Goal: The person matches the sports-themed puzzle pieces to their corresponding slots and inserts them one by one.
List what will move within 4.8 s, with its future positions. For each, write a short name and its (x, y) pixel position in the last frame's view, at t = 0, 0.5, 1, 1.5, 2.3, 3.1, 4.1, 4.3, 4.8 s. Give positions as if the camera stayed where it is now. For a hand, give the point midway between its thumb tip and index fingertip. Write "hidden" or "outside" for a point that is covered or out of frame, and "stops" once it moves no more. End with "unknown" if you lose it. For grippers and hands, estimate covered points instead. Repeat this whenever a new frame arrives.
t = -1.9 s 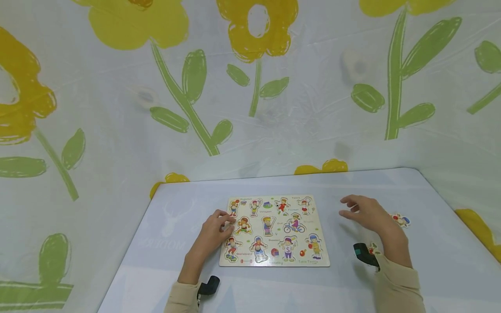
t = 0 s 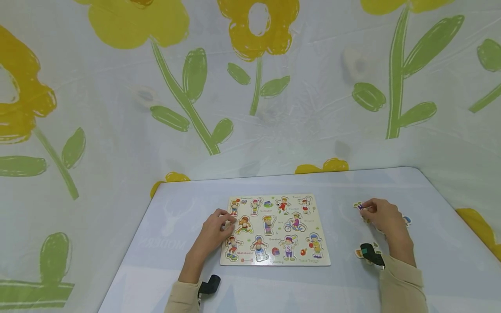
baseball player puzzle piece: (362, 208) (359, 212) (358, 215) (358, 214) (355, 214) (343, 215) (330, 218) (325, 219) (320, 221)
right hand: (363, 211) (361, 214) (360, 214) (360, 214) (357, 214) (343, 213) (328, 215) (324, 216) (318, 219)

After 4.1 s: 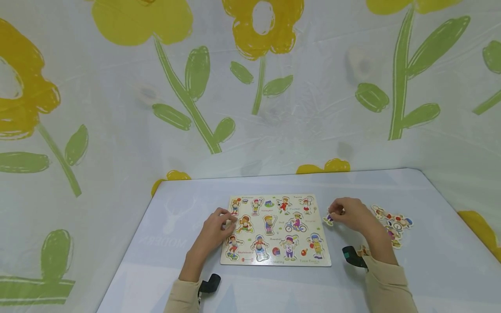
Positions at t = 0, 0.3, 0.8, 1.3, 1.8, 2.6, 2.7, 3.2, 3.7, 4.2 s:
baseball player puzzle piece: (331, 218) (326, 220) (321, 222) (320, 223) (314, 229) (303, 234) (300, 235) (295, 240) (290, 246) (289, 249)
right hand: (329, 216) (325, 217) (319, 219) (317, 222) (312, 226) (302, 233) (300, 235) (295, 239) (289, 246) (287, 248)

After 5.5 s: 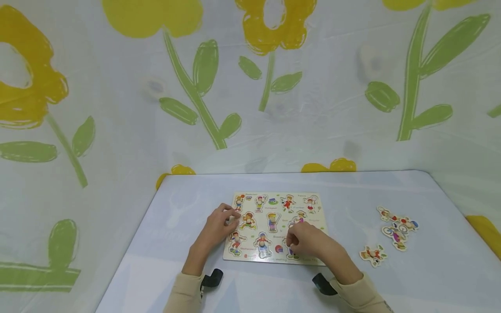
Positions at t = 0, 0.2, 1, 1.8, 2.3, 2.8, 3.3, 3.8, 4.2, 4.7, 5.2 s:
right hand: (289, 250) (289, 250) (302, 243) (336, 222) (355, 217) (373, 219) (382, 222) (393, 232) (395, 235) stops

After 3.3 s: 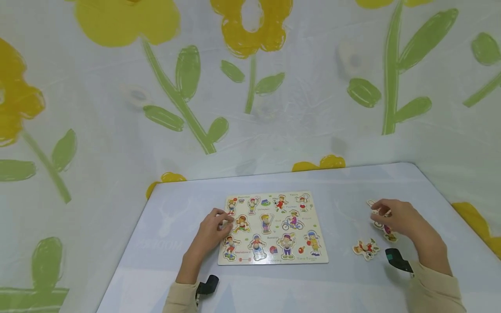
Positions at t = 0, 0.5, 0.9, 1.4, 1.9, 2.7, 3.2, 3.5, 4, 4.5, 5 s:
cyclist puzzle piece: (387, 230) (387, 230) (387, 230) (388, 228) (388, 229) (388, 229) (387, 228) (385, 229) (378, 228) (367, 228) (356, 226)
right hand: (373, 215) (384, 224) (386, 228) (387, 228) (385, 230) (386, 231) (385, 231) (384, 230) (376, 230) (365, 229) (354, 228)

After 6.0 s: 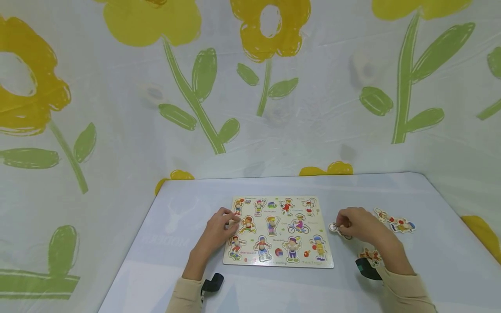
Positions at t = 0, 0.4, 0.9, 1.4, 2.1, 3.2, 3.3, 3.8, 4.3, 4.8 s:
cyclist puzzle piece: (343, 229) (332, 228) (314, 226) (303, 225) (299, 226) stops
right hand: (337, 230) (326, 229) (311, 228) (301, 228) (294, 229) (296, 229) (296, 229) (309, 232) (322, 235) (338, 241)

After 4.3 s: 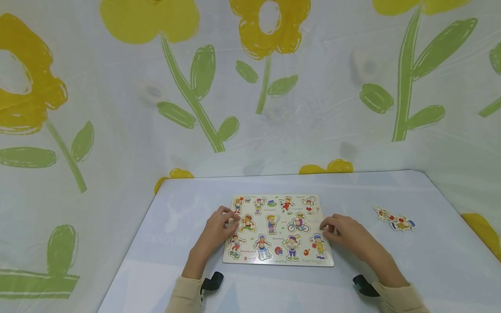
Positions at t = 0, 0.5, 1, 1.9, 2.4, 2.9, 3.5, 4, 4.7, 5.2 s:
soccer player puzzle piece: (373, 254) (373, 254) (373, 254) (375, 257) (375, 257) (374, 256) (372, 257) (372, 257) (366, 254) (355, 245)
right hand: (322, 234) (338, 240) (355, 246) (369, 256) (370, 259) (371, 255) (369, 257) (370, 257) (365, 253) (354, 244)

